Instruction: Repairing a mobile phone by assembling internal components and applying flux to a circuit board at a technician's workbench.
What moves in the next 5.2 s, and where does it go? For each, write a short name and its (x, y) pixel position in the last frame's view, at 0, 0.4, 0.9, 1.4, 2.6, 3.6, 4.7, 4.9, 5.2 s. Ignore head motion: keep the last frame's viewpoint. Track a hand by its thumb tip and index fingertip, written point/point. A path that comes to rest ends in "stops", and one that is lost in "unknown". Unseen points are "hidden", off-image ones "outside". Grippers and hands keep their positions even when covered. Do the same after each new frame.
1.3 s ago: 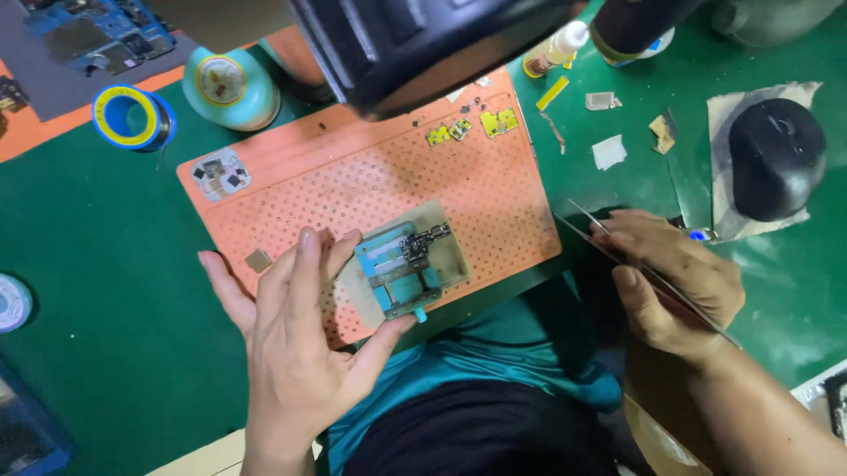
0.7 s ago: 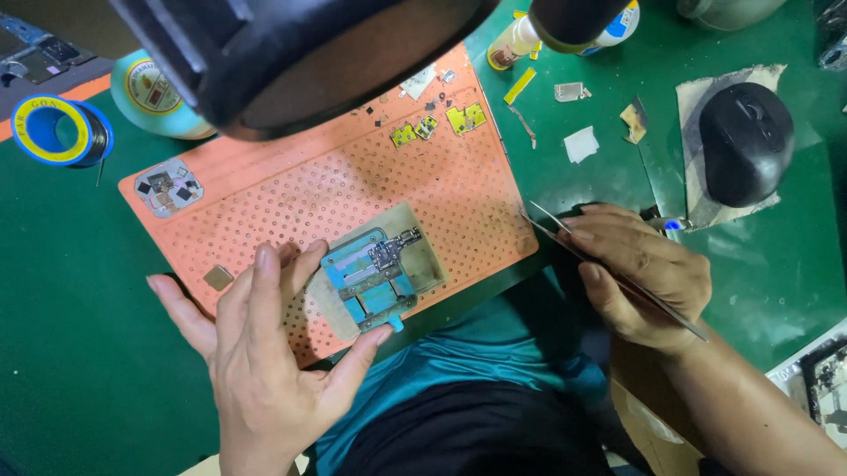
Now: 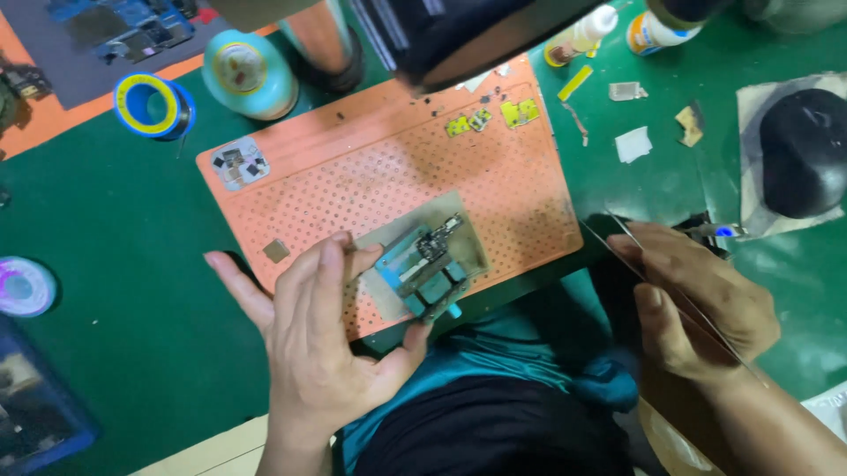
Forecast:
metal tweezers: (678, 296) (531, 349) (517, 345) (516, 344) (658, 302) (638, 317) (542, 362) (523, 350) (522, 343)
left hand: (420, 311)/(330, 244) (426, 320)/(334, 265) (426, 320)/(327, 274) (427, 319)/(331, 276) (419, 311)/(343, 240) (416, 312)/(339, 248) (425, 323)/(323, 272) stops
right hand: (648, 290)/(644, 262) (515, 355)/(504, 321) (503, 349)/(491, 319) (500, 348)/(487, 319) (635, 296)/(644, 265) (611, 314)/(629, 280) (525, 366)/(538, 339) (509, 355)/(512, 325) (505, 348)/(509, 317)

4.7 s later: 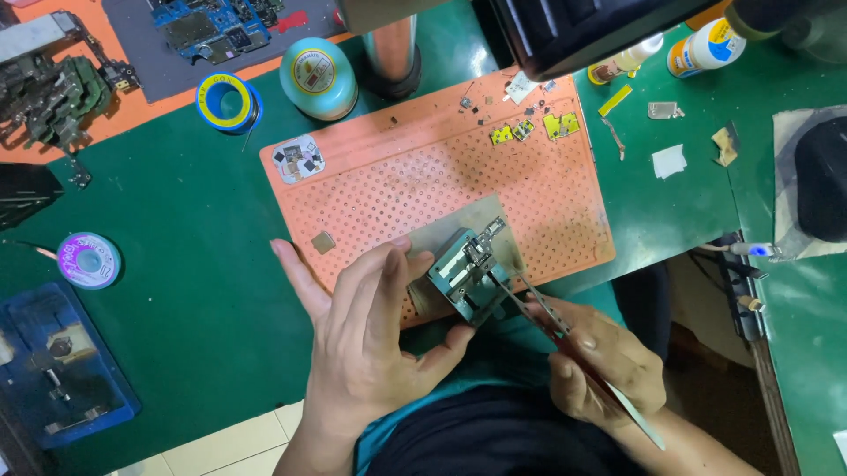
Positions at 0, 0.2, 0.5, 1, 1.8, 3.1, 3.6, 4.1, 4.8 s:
metal tweezers: (582, 358) (563, 346) (562, 341) (568, 335) (609, 351) (692, 316) (558, 352) (555, 350) (603, 343)
left hand: (466, 317)/(391, 252) (470, 317)/(392, 253) (472, 317)/(394, 254) (470, 314)/(391, 257) (455, 311)/(403, 231) (473, 308)/(409, 229) (457, 308)/(402, 237) (455, 308)/(403, 239) (461, 309)/(398, 228)
right hand: (564, 363)/(580, 335) (548, 352)/(553, 321) (544, 345)/(550, 315) (550, 339)/(551, 308) (592, 353)/(598, 319) (671, 311)/(682, 284) (540, 352)/(542, 335) (537, 343)/(539, 330) (589, 341)/(586, 316)

